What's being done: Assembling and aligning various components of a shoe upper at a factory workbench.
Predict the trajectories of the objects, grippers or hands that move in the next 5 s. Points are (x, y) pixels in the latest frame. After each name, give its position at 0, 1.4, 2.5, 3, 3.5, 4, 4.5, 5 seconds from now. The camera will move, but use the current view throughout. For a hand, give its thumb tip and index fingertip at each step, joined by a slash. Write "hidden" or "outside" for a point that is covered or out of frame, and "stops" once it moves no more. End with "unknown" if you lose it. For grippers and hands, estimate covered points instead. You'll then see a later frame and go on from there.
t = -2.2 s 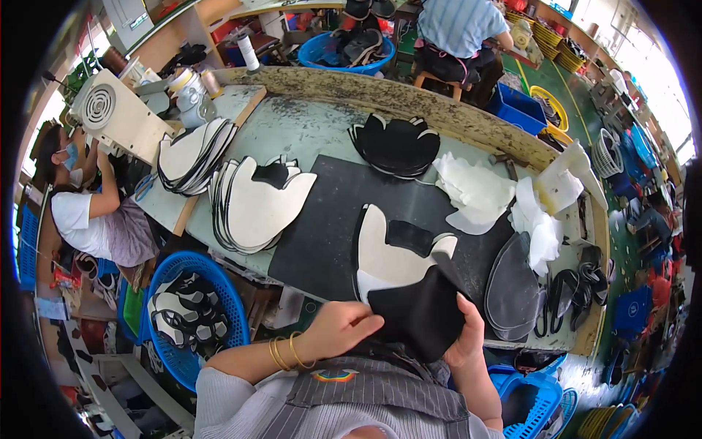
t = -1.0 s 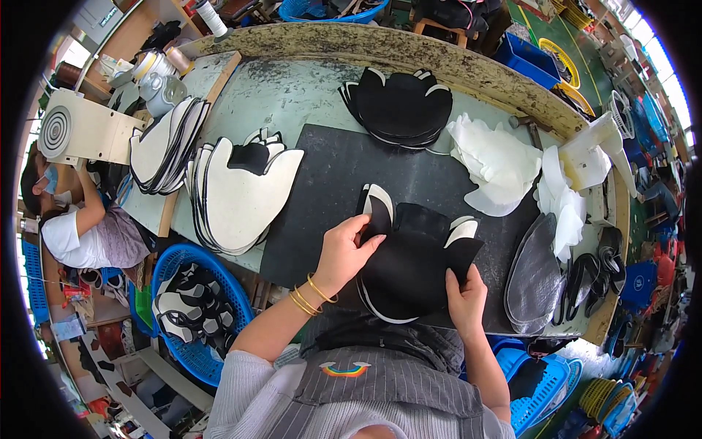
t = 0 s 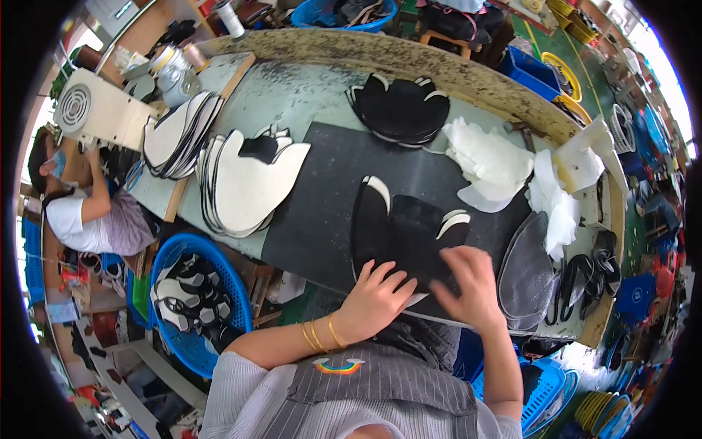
black fabric lining piece: (406, 250) (387, 255) (400, 105) stops
cream shoe upper with black tongue: (406, 248) (385, 254) hidden hidden hidden hidden hidden hidden
left hand: (408, 299)/(412, 281) (368, 234)/(359, 228) unknown
right hand: (451, 267)/(459, 242) (382, 322)/(387, 258) unknown

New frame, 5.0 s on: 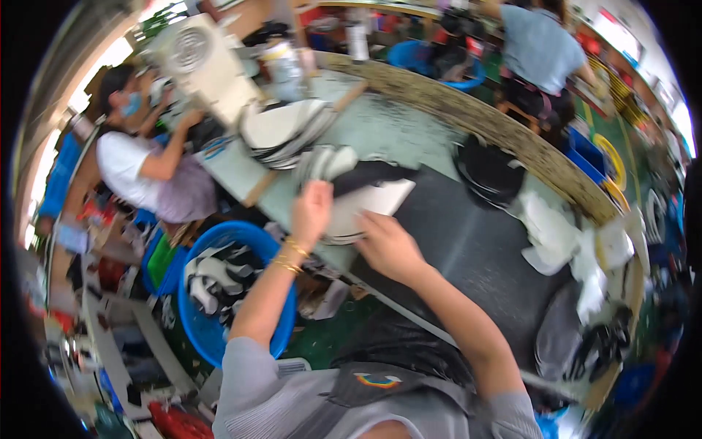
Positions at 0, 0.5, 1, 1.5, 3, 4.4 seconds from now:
cream shoe upper with black tongue: (360, 205) (461, 286) stops
thin translucent white sheet: hidden (533, 256) (538, 244) (564, 269) (487, 304) (451, 310)
left hand: (327, 188)/(324, 185) (468, 329)/(468, 314) (525, 244)/(529, 231) (562, 284)/(560, 268) (504, 326)/(493, 330) (426, 292)/(431, 270)
right hand: (359, 242)/(362, 222) (526, 274)/(532, 267) (537, 265)/(549, 237) (545, 286)/(558, 268) (514, 314)/(513, 317) (464, 317)/(467, 317)

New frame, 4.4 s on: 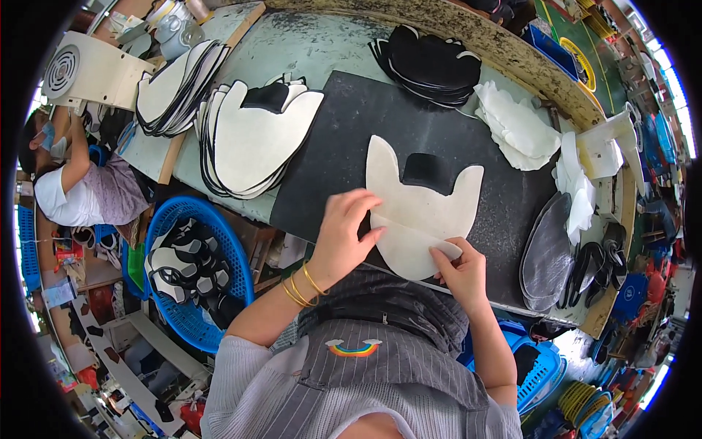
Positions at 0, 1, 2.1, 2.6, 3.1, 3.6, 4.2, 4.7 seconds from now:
white half-moon toe piece: hidden (593, 199) (419, 246) (424, 254) (400, 241) stops
black fabric lining piece: (546, 254) (546, 254) (546, 254) (546, 254) (556, 246) (523, 238) (478, 228) (457, 229)
left hand: (378, 227)/(378, 200) (576, 194)/(586, 185) (390, 234)/(387, 222) (393, 249)/(393, 225) (457, 260)/(464, 235) (494, 248)/(500, 240) (484, 253)/(492, 244) (492, 279)/(478, 277)
right hand: (434, 251)/(438, 249) (569, 213)/(575, 212) (448, 242)/(446, 227) (454, 254)/(450, 237) (544, 270)/(546, 269) (500, 256)/(511, 242) (509, 256)/(513, 251) (525, 242)/(523, 245)

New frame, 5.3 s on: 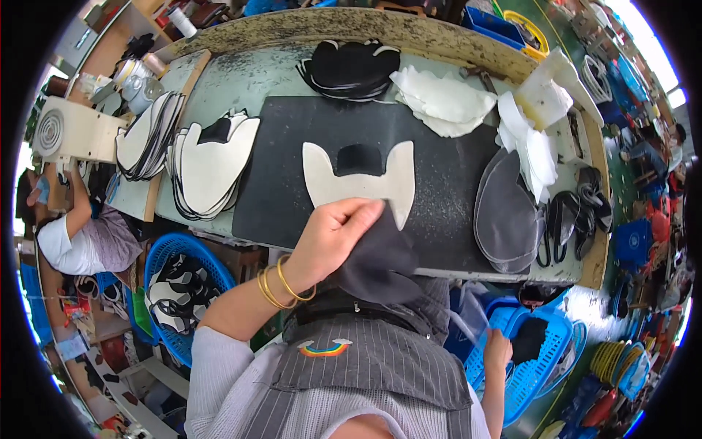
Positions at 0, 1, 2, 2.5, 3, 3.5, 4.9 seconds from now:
black fabric lining piece: (378, 258) (358, 216) (360, 209) (362, 208) stops
left hand: (374, 200)/(377, 221) (319, 200)/(325, 189) (321, 189)/(311, 176) (330, 194)/(317, 167) (378, 258)/(381, 239) (373, 252)/(360, 203) (331, 239)/(345, 231)
right hand: (490, 333)/(492, 334) (418, 221)/(407, 209) (406, 207)/(402, 196) (406, 209)/(407, 201) (421, 185)/(424, 182) (404, 230)/(389, 217) (402, 251)/(387, 240)

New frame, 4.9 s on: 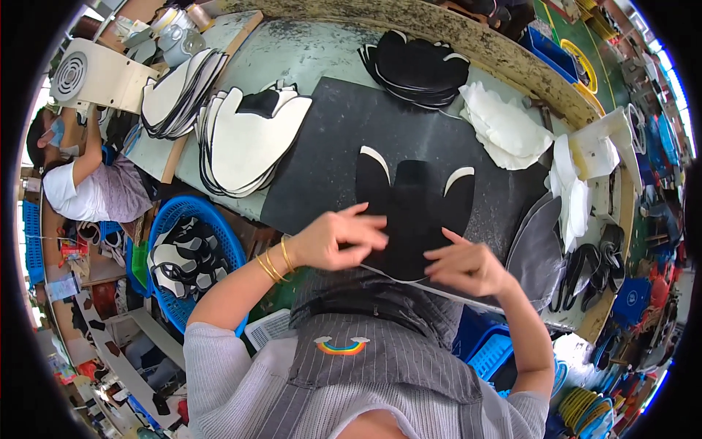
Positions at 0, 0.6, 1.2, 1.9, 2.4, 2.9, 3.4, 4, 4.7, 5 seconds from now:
cream shoe upper with black tongue: (250, 140) (250, 140) (251, 137) outside (417, 222) (424, 221) stops
stack of thin white sheets: (506, 127) (506, 127) (506, 127) (506, 127) (506, 127) (503, 136) (500, 134) (486, 126) (499, 132) (510, 129)
left hand: (366, 242)/(382, 237) (378, 215)/(383, 178) (255, 181)/(249, 160) (218, 56)/(224, 11) (476, 227)/(459, 210) (508, 107)/(505, 95) (515, 113)/(508, 106) (492, 100)/(489, 95) (513, 102)/(514, 104) (524, 108)/(523, 105)
right hand: (436, 269)/(424, 255) (388, 229)/(393, 181) (393, 226)/(400, 178) (395, 228)/(403, 187) (527, 139)/(525, 133) (520, 103)/(518, 98) (520, 110)/(520, 123) (505, 94)/(507, 99) (510, 124)/(512, 112) (519, 123)/(524, 114)

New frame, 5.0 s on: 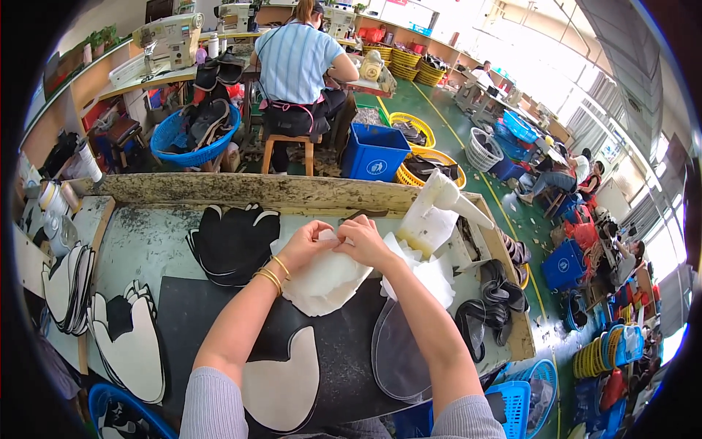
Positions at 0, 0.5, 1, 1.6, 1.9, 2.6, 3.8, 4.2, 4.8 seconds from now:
thin translucent white sheet: (329, 263) (327, 270) (335, 282) (309, 361) (328, 346) (336, 366) (258, 417) (264, 412) (284, 402)
left hand: (336, 238)/(336, 235) (324, 216)/(332, 252) (322, 221)/(335, 243) (300, 332)/(299, 338) (320, 303)/(322, 314) (344, 392)/(343, 368) outside (278, 427)/(277, 423) (257, 401)/(257, 397)
right hand: (338, 253)/(340, 242) (344, 259)/(343, 254) (356, 279)/(365, 268) (323, 330)/(324, 328) (349, 358)/(340, 355) (344, 358)/(348, 337) outside outside/(302, 426) (312, 394)/(314, 383)

